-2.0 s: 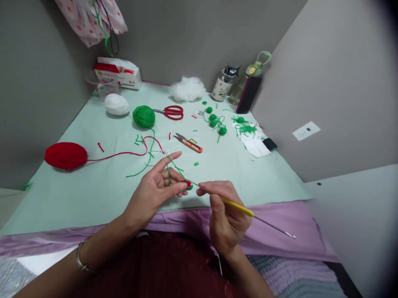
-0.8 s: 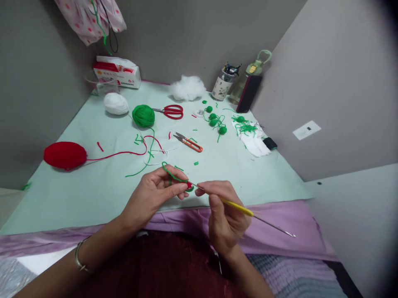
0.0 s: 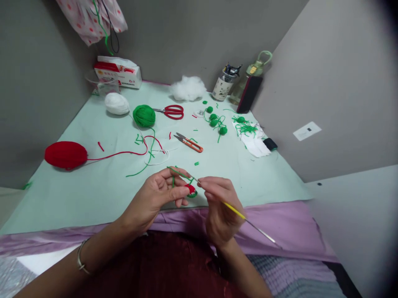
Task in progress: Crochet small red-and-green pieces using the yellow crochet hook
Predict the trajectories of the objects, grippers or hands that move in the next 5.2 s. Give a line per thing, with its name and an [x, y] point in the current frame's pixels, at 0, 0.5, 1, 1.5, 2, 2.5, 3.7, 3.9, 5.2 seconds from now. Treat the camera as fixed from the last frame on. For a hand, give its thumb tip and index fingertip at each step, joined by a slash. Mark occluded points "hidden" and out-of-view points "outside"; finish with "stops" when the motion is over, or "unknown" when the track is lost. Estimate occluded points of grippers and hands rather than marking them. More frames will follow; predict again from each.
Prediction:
yellow crochet hook: [233, 210] [247, 200] [242, 202] [228, 189] [222, 199] [228, 187] [229, 206] [229, 206] [232, 214]
small red-and-green crochet piece: [191, 190] [187, 186] [186, 188] [179, 185] [180, 184] [183, 183] [183, 190] stops
green yarn strand: [178, 174] [173, 175] [173, 175] [171, 176] [178, 172] [175, 165] [168, 176] stops
left hand: [194, 189]/[190, 179] [190, 182]/[185, 179] [189, 181]/[184, 181] [188, 186]/[186, 176] [186, 183]/[187, 182] [187, 183]/[181, 180] [184, 182]/[186, 185] [185, 181]/[188, 186] [186, 185]/[183, 185]
right hand: [208, 190]/[202, 186] [222, 189]/[214, 187] [215, 190]/[207, 189] [208, 185]/[198, 176] [192, 181]/[191, 186] [218, 169]/[202, 172] [225, 189]/[195, 194] [225, 190]/[195, 195] [212, 192]/[188, 200]

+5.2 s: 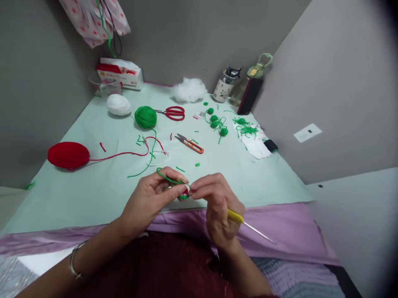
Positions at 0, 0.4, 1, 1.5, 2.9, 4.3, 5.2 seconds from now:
yellow crochet hook: [233, 215] [228, 201] [231, 198] [229, 197] [233, 196] [235, 204] [234, 204]
green yarn strand: [168, 178] [172, 173] [177, 173] stops
left hand: [187, 186]/[184, 186] [192, 185]/[188, 178] [190, 187]/[187, 180] [190, 188]/[183, 178] [188, 183]/[184, 186] [189, 183]/[182, 188] [187, 187]/[183, 189]
right hand: [213, 193]/[189, 201] [208, 185]/[195, 188] [208, 183]/[197, 185] [219, 185]/[196, 189] [208, 185]/[199, 189] [206, 187]/[198, 201] [204, 187]/[198, 201]

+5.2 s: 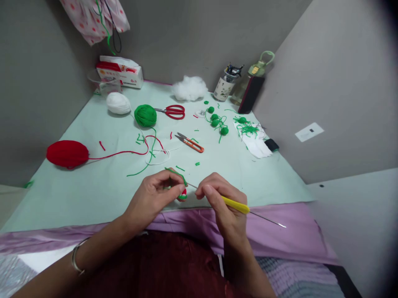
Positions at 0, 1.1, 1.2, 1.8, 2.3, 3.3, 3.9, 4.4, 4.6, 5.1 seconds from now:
yellow crochet hook: [234, 204] [224, 204] [226, 202] [218, 188] [232, 183] [236, 192] [230, 199] [224, 193] [228, 192] [216, 192]
small red-and-green crochet piece: [182, 195] [188, 190] [188, 191] [186, 194] [180, 195] [180, 193] [179, 191] [172, 199] [175, 195] [181, 187]
green yarn strand: [177, 173] [180, 168] [179, 168] [179, 175] [180, 171] [180, 171] [175, 168] [171, 168] [170, 162] [169, 160]
left hand: [186, 187]/[183, 189] [190, 184]/[187, 162] [191, 185]/[187, 162] [190, 186]/[190, 168] [189, 184]/[190, 167] [189, 179]/[190, 167] [185, 180]/[181, 158] [183, 186]/[174, 149] [184, 184]/[175, 149] [186, 171]/[169, 143]
right hand: [204, 186]/[198, 200] [199, 187]/[193, 185] [199, 187]/[192, 184] [194, 182]/[188, 179] [205, 180]/[196, 183] [208, 185]/[198, 188] [202, 190]/[191, 190] [199, 189]/[190, 195] [198, 190]/[188, 195] [185, 187]/[183, 182]

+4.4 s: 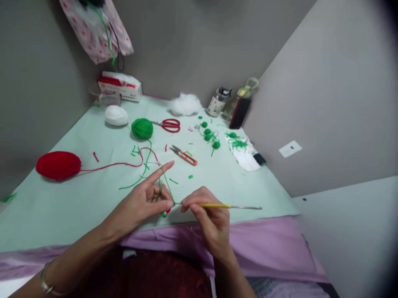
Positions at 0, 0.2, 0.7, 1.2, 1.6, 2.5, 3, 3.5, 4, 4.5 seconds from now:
yellow crochet hook: [216, 206] [220, 205] [208, 206] [218, 205] [217, 206] [218, 219] [226, 213] [222, 215] [214, 253] [222, 252]
small red-and-green crochet piece: [166, 212] [169, 208] [176, 200] [189, 207] [185, 207] [186, 204] [188, 205] [190, 204] [178, 192] [178, 190]
green yarn strand: [166, 180] [166, 175] [165, 173] [164, 177] [160, 187] [178, 180] [177, 181] [182, 183] [171, 179] [166, 185]
left hand: [177, 199]/[170, 162] [179, 198]/[170, 161] [181, 185]/[165, 156] [145, 175]/[153, 175] [134, 147]/[135, 162] [188, 193]/[190, 172] [190, 197]/[190, 172] [193, 203]/[195, 182] [183, 191]/[181, 170] [174, 193]/[179, 173]
right hand: [193, 203]/[184, 209] [191, 204]/[182, 209] [179, 201]/[178, 196] [192, 206]/[198, 205] [189, 205]/[194, 204] [191, 206]/[188, 201] [202, 205]/[193, 203] [195, 198]/[190, 193] [190, 219]/[188, 212] [195, 224]/[186, 213]

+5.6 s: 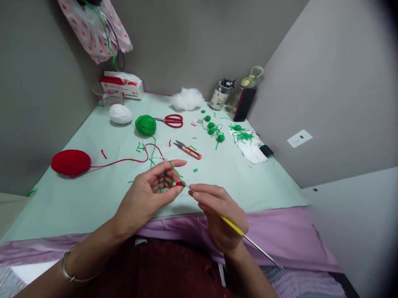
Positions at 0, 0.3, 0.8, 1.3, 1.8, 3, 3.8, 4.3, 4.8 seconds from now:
yellow crochet hook: [232, 225] [235, 215] [231, 238] [233, 224] [226, 188] [215, 218] [202, 224] [226, 204] [200, 219]
small red-and-green crochet piece: [178, 184] [177, 183] [186, 189] [185, 186] [187, 189] hidden hidden [190, 195] [185, 195]
green yarn strand: [175, 170] [174, 172] [178, 173] [176, 174] [178, 177] [183, 175] [185, 174] [189, 179] [184, 174]
left hand: [184, 186]/[185, 163] [180, 185]/[187, 170] [187, 184]/[189, 165] [186, 186]/[187, 165] [187, 187]/[189, 171] [194, 190]/[190, 162] [191, 183]/[193, 169] [193, 185]/[196, 172] [192, 182]/[192, 168]
right hand: [202, 203]/[193, 196] [206, 202]/[197, 197] [202, 212]/[192, 204] [204, 205]/[195, 200] [212, 185]/[205, 186] [198, 195]/[191, 188] [194, 196]/[187, 187] [204, 191]/[198, 185] [192, 196]/[185, 186]

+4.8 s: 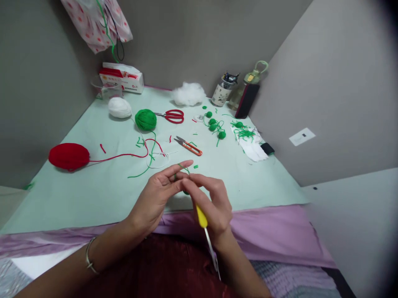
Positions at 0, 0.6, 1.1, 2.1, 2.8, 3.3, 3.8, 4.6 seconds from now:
yellow crochet hook: [201, 215] [227, 196] [233, 182] [239, 178] [283, 167] [243, 151] [219, 152] [244, 128]
small red-and-green crochet piece: [186, 191] [189, 194] [180, 192] [188, 193] [210, 187] [204, 163] [198, 160] [190, 161]
green yarn strand: [185, 170] [180, 170] [182, 171] [194, 170] [203, 164] [198, 140] [194, 148] [202, 152]
left hand: [194, 178]/[194, 164] [195, 182]/[189, 159] [190, 180]/[192, 163] [200, 180]/[203, 163] [223, 174]/[222, 161] [217, 153]/[215, 149] [210, 152]/[206, 151] [204, 153]/[199, 152]
right hand: [193, 192]/[187, 182] [200, 186]/[195, 180] [214, 177]/[208, 177] [231, 173]/[223, 176] [269, 165]/[260, 169] [230, 150]/[225, 143] [212, 149]/[209, 152] [223, 133]/[220, 138]

